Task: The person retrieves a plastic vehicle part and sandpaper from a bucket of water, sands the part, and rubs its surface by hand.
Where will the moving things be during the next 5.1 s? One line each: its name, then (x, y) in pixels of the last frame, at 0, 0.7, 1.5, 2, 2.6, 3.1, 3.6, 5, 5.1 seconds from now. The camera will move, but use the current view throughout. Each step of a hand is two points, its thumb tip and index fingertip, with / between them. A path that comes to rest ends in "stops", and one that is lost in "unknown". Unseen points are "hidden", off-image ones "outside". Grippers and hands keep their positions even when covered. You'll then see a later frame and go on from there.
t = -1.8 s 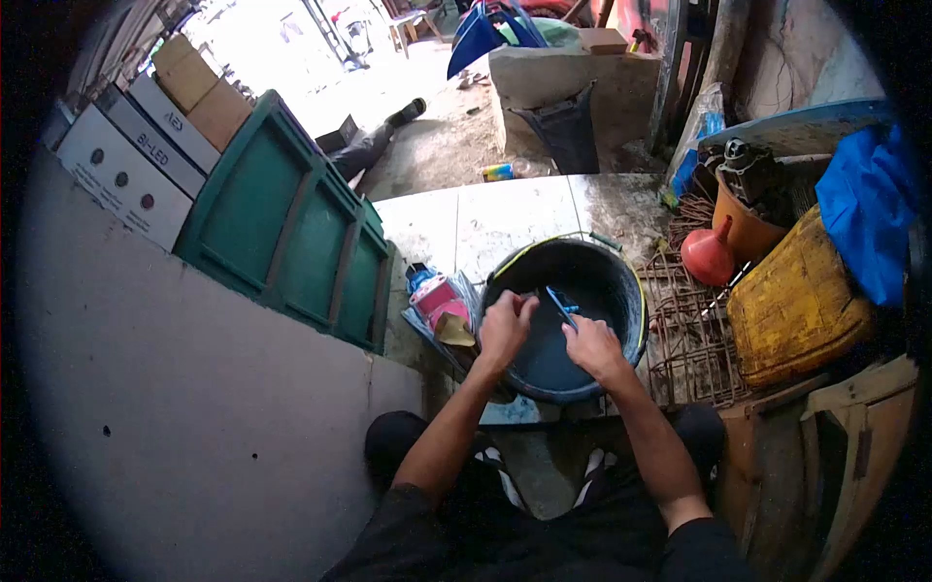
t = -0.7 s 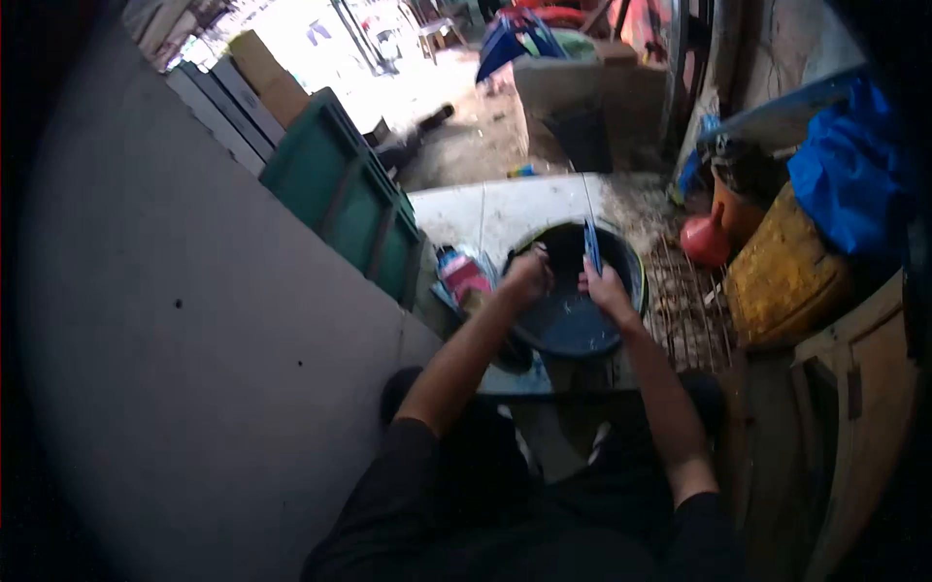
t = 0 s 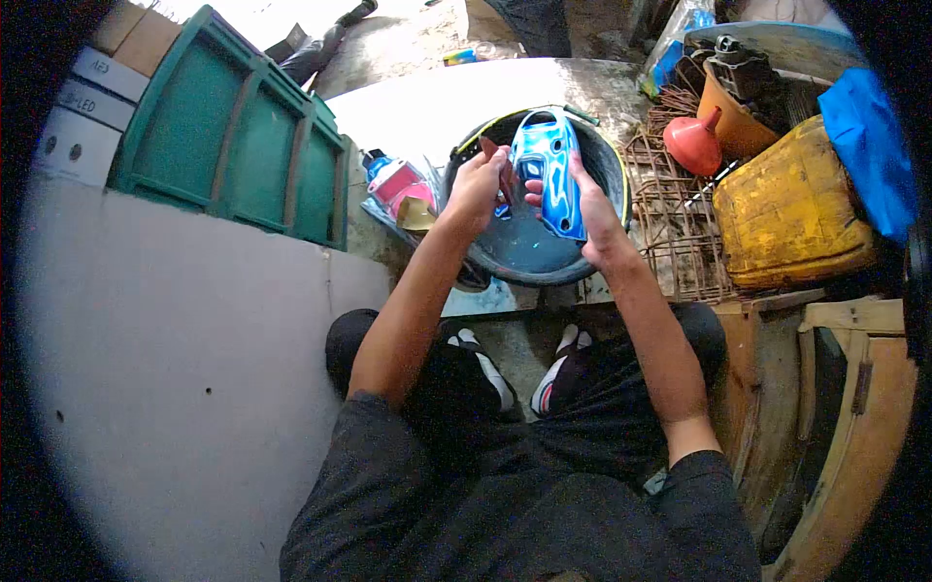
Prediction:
blue U-shaped plastic vehicle panel: (550, 172) (548, 169) (533, 178) (559, 171) (571, 175) (572, 155) (584, 143) (597, 155) (596, 156)
small folded brown sandpaper: (495, 157) (539, 182) (512, 164) (552, 188) (538, 183) (487, 142) (486, 150) (513, 154) (515, 159)
left hand: (501, 149)/(513, 152) (544, 200)/(536, 167) (519, 172)/(518, 154) (555, 201)/(571, 173) (521, 188)/(545, 171) (489, 148)/(481, 131) (492, 159)/(475, 148) (528, 174)/(511, 144) (535, 172)/(516, 147)
right hand: (574, 152)/(536, 167) (581, 153)/(540, 152) (551, 156)/(520, 170) (582, 131)/(564, 136) (586, 138)/(566, 137) (618, 130)/(583, 126) (635, 125)/(600, 119) (624, 147)/(586, 119) (624, 149)/(587, 123)

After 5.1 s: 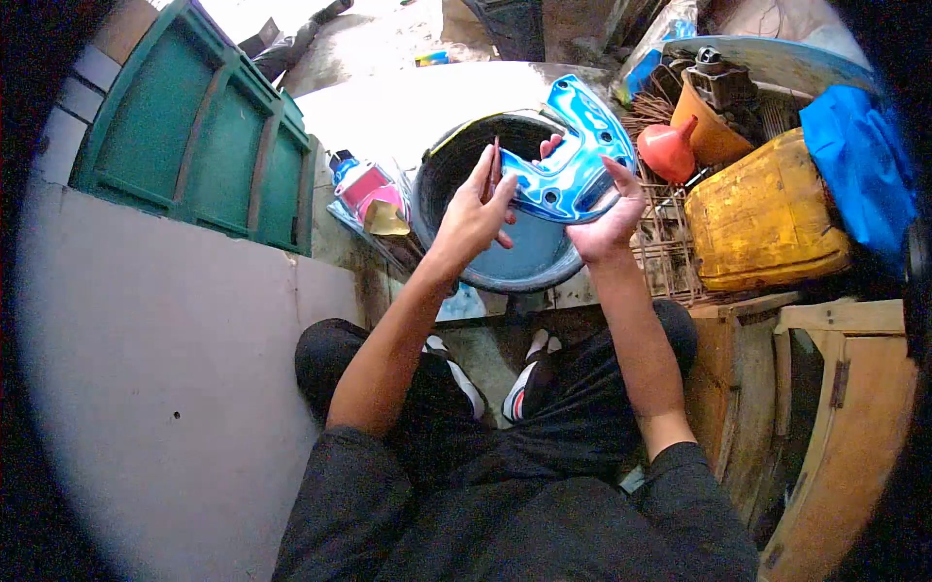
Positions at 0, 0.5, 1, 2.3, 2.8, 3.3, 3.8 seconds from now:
small folded brown sandpaper: (494, 163) (514, 158) (488, 157) (474, 144) (487, 144) stops
left hand: (515, 178)/(495, 151) (521, 185)/(509, 148) (492, 172)/(485, 144) (476, 144)/(472, 143) (485, 158)/(476, 149) (478, 154)/(478, 150) (481, 148)/(474, 145)

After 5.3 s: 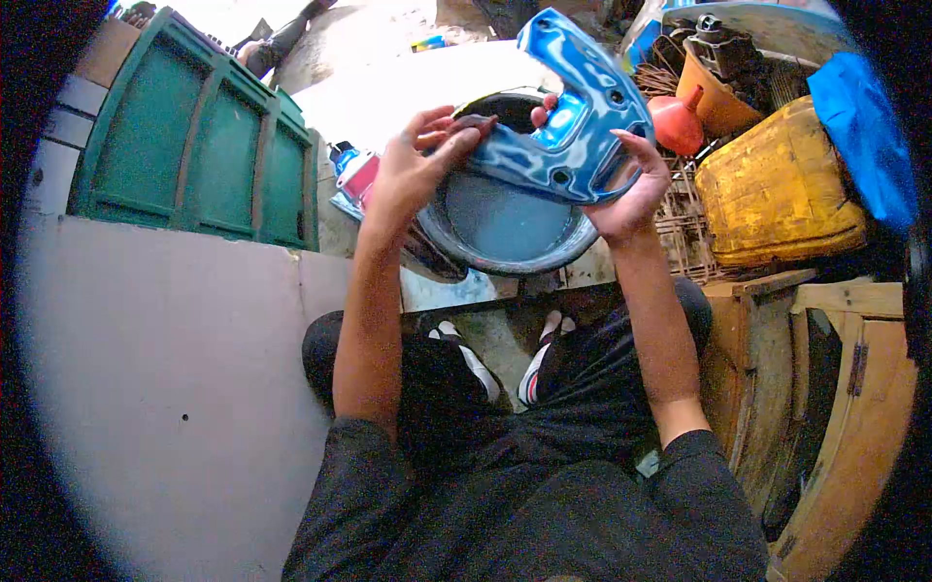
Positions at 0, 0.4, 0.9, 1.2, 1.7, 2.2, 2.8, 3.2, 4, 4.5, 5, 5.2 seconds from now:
blue U-shaped plastic vehicle panel: (582, 131) (571, 136) (584, 129) (584, 129) (569, 133) (562, 135) (565, 136) (567, 136) (571, 135) stops
small folded brown sandpaper: (475, 124) (496, 135) (479, 126) (470, 127) (475, 127) (492, 140) (494, 137) (476, 120) (472, 123) (482, 129) stops
left hand: (473, 135)/(449, 111) (487, 140)/(466, 124) (479, 137)/(460, 135) (469, 137)/(446, 139) (478, 139)/(452, 145) (485, 144)/(465, 144) (490, 143)/(464, 150) (477, 129)/(456, 142) (475, 121)/(457, 139) (474, 120)/(434, 117) (474, 126)/(413, 116) (479, 132)/(428, 116)
right hand: (628, 131)/(564, 88) (616, 135)/(556, 99) (629, 131)/(569, 91) (627, 130)/(560, 90) (613, 130)/(550, 97) (606, 134)/(544, 99) (610, 131)/(552, 94) unknown

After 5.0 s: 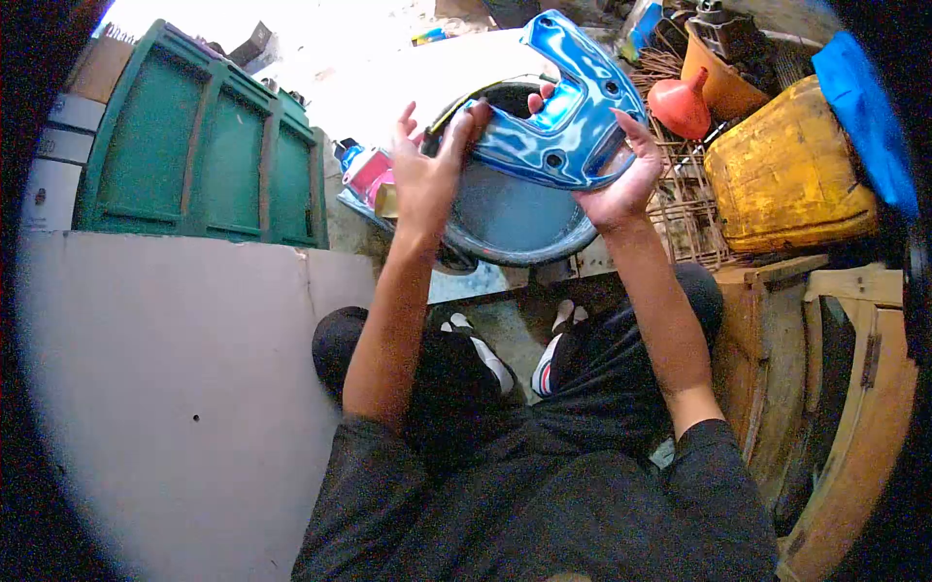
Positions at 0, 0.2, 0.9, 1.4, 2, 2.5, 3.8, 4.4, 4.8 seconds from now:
blue U-shaped plastic vehicle panel: (577, 119) (574, 121) (589, 112) (583, 113) (555, 111) (551, 113) (553, 112) (552, 113) (557, 123)
small folded brown sandpaper: (476, 118) (475, 120) (491, 103) (472, 99) (433, 108) (474, 108) (491, 103) (458, 93) (466, 99)
left hand: (470, 118)/(410, 110) (475, 123)/(424, 110) (488, 127)/(473, 94) (471, 126)/(458, 98) (434, 121)/(424, 110) (480, 139)/(473, 109) (534, 163)/(498, 109) (499, 131)/(466, 97) (494, 135)/(469, 99)
right hand: (624, 109)/(561, 80) (623, 110)/(561, 80) (636, 107)/(574, 73) (634, 103)/(568, 76) (592, 106)/(562, 91) (565, 110)/(553, 96) (608, 103)/(569, 88) (613, 103)/(573, 86) (590, 117)/(550, 85)

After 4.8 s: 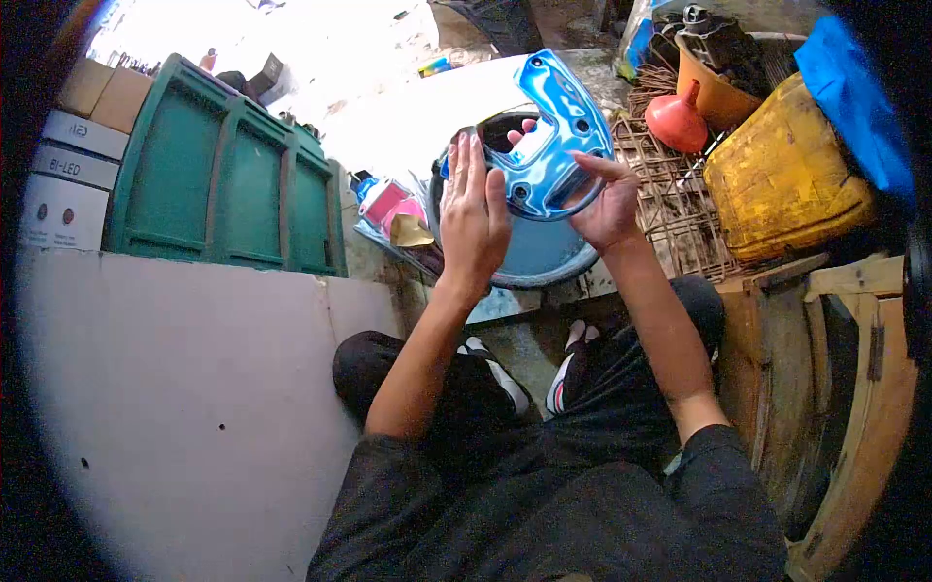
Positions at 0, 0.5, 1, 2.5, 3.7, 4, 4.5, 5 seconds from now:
blue U-shaped plastic vehicle panel: (549, 153) (561, 149) (543, 161) (527, 179) (539, 166) (542, 167) (534, 174) (552, 165)
small folded brown sandpaper: (466, 135) (543, 160) (477, 145) (444, 165) (479, 161) (489, 160) (432, 146) (447, 143)
left hand: (492, 168)/(469, 135) (555, 212)/(550, 167) (507, 179)/(487, 150) (502, 178)/(450, 158) (504, 179)/(457, 152) (541, 204)/(491, 157) (472, 159)/(456, 144) (501, 169)/(457, 134)
right hand: (578, 145)/(541, 117) (590, 140)/(550, 126) (564, 140)/(536, 128) (579, 131)/(511, 140) (603, 122)/(544, 118) (598, 123)/(529, 125) (601, 123)/(534, 127) (620, 120)/(551, 118)

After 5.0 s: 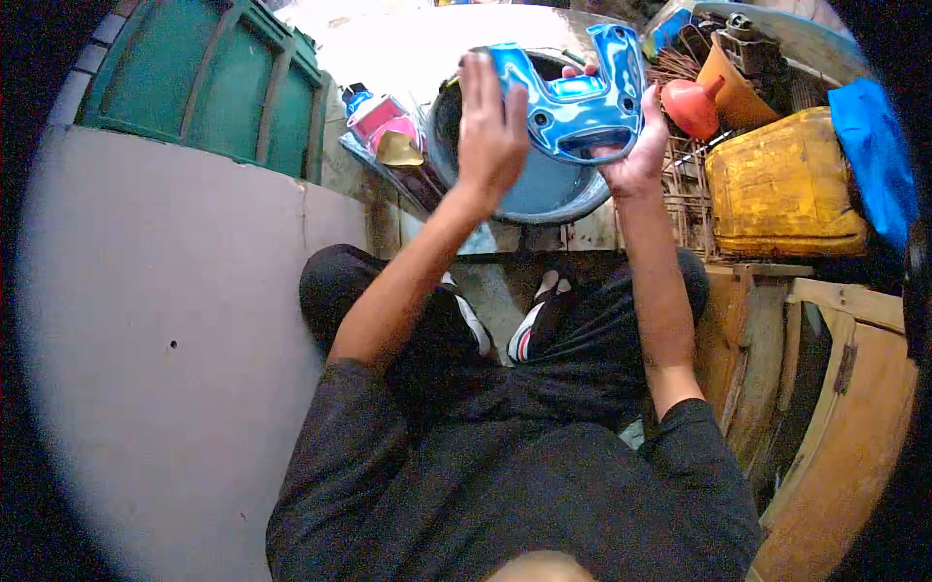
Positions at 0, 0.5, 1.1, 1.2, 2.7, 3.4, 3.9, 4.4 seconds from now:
small folded brown sandpaper: (478, 58) (509, 69) (544, 81) (496, 50) (566, 115) (520, 83) (568, 114) (582, 128)
left hand: (530, 96)/(489, 53) (546, 119)/(538, 72) (544, 128)/(560, 99) (503, 83)/(522, 60) (560, 160)/(573, 131) (524, 124)/(529, 94) (571, 171)/(577, 134) (579, 189)/(589, 149)
right hand: (658, 84)/(591, 62) (646, 89)/(590, 66) (638, 90)/(590, 66) (635, 92)/(587, 67) (629, 96)/(578, 76) (630, 95)/(578, 75) (631, 95)/(576, 76) (632, 95)/(584, 73)

